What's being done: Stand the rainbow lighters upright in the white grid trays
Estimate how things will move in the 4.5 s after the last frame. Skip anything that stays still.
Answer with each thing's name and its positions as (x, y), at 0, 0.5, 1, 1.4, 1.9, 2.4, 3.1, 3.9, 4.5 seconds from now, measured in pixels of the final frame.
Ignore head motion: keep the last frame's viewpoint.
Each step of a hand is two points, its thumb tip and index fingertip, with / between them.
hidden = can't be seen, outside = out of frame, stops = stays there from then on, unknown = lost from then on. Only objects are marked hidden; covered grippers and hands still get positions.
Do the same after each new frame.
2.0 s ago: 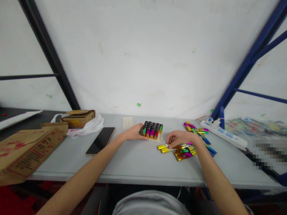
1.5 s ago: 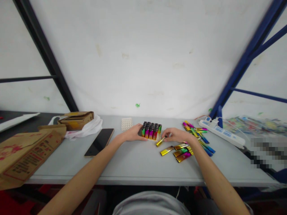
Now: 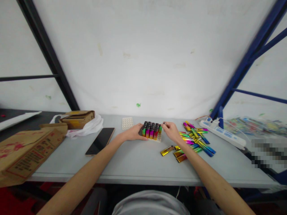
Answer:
gold rainbow lighter: (164, 125) (163, 125) (163, 124) (162, 129) stops
gold rainbow lighter: (167, 151) (167, 151) (167, 151) (167, 151) (167, 151) (167, 151) (165, 140) (165, 121) (165, 124)
right hand: (161, 124)/(166, 130) (159, 124)/(166, 130) (160, 122)/(164, 129) (160, 124)/(160, 127) (160, 128)/(159, 126) (161, 128)/(160, 125) (163, 141)/(162, 141) (164, 119)/(163, 124) (162, 123)/(167, 129)

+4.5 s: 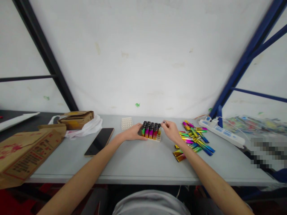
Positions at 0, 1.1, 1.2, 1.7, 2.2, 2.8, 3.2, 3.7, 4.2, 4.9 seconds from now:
gold rainbow lighter: (164, 124) (164, 126) (162, 128) (159, 130) stops
magenta-gold rainbow lighter: (181, 158) (181, 158) (181, 158) (181, 158) (181, 158) (181, 158) (180, 155) (176, 147) (174, 122) (173, 117)
green-gold rainbow lighter: (178, 153) (178, 153) (178, 153) (178, 153) (178, 153) (178, 153) (178, 151) (175, 144) stops
right hand: (161, 123)/(166, 128) (161, 121)/(160, 124) (160, 123)/(160, 125) (159, 129)/(159, 127) (160, 129)/(160, 127) (177, 136)/(172, 132) (186, 156)/(176, 151) (178, 150)/(175, 146) (175, 124)/(174, 121) (171, 113)/(168, 117)

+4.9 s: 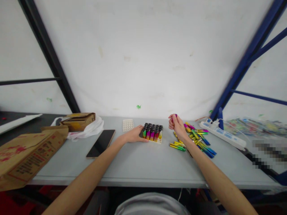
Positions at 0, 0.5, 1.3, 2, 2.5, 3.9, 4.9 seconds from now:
magenta-gold rainbow lighter: (174, 119) (172, 122) (169, 127) (166, 131) (161, 135) stops
green-gold rainbow lighter: (178, 147) (178, 147) (178, 147) (178, 147) (178, 147) (169, 135) (171, 125)

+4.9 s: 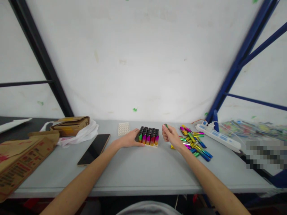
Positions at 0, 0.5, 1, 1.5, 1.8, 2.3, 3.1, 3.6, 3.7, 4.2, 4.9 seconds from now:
white grid tray filled with lighters: (148, 137) (148, 137) (148, 137) (148, 137) (148, 137) (149, 138) (150, 136) (153, 124) stops
white grid tray: (124, 129) (124, 129) (124, 129) (124, 129) (124, 129) (124, 129) (124, 129) (124, 129) (124, 129) (146, 144) (158, 142)
green-gold rainbow lighter: (167, 128) (164, 132) (160, 136) (157, 140) (157, 140) (157, 140) (159, 125) stops
green-gold rainbow lighter: hidden hidden hidden hidden hidden hidden hidden (176, 137) (176, 137) (176, 136) (169, 129)
left hand: (145, 146)/(145, 133) (145, 146)/(145, 133) (145, 146)/(145, 133) (145, 146)/(145, 133) (145, 146)/(145, 133) (145, 146)/(145, 133) (146, 143)/(146, 134) (146, 133)/(142, 123) (140, 133)/(136, 124) (142, 156)/(144, 152) (151, 149)/(149, 138)

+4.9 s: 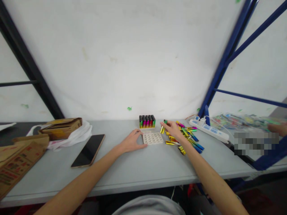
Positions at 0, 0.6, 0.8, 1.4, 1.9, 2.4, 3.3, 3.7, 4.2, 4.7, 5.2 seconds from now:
green-gold rainbow lighter: (163, 126) (163, 126) (163, 128) (161, 127) (151, 130) (147, 131) (143, 130) stops
magenta-gold rainbow lighter: hidden hidden hidden hidden hidden hidden (170, 133) (170, 127) (159, 129) stops
right hand: (161, 123)/(164, 128) (158, 123)/(162, 130) (159, 125)/(162, 132) (157, 124)/(159, 130) (150, 129)/(152, 133) (145, 134)/(147, 133) (170, 135)/(170, 134) (169, 128)/(169, 130) (157, 124)/(158, 129) (154, 125)/(158, 131) (154, 126)/(158, 133)

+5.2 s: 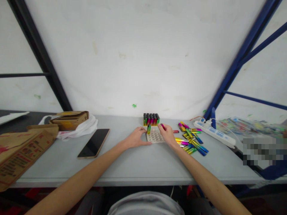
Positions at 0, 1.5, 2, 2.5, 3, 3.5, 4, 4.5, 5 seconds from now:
magenta-gold rainbow lighter: (163, 127) (150, 131) stops
red-gold rainbow lighter: (175, 131) (175, 131) (175, 131) (173, 131) (168, 121) (159, 126) (160, 130) stops
right hand: (158, 124)/(161, 131) (149, 131)/(151, 132) (149, 133)/(151, 132) (175, 133)/(173, 133) (168, 121)/(169, 123) (158, 123)/(157, 127) (159, 124)/(161, 133) (159, 125)/(161, 133) (157, 123)/(153, 126)

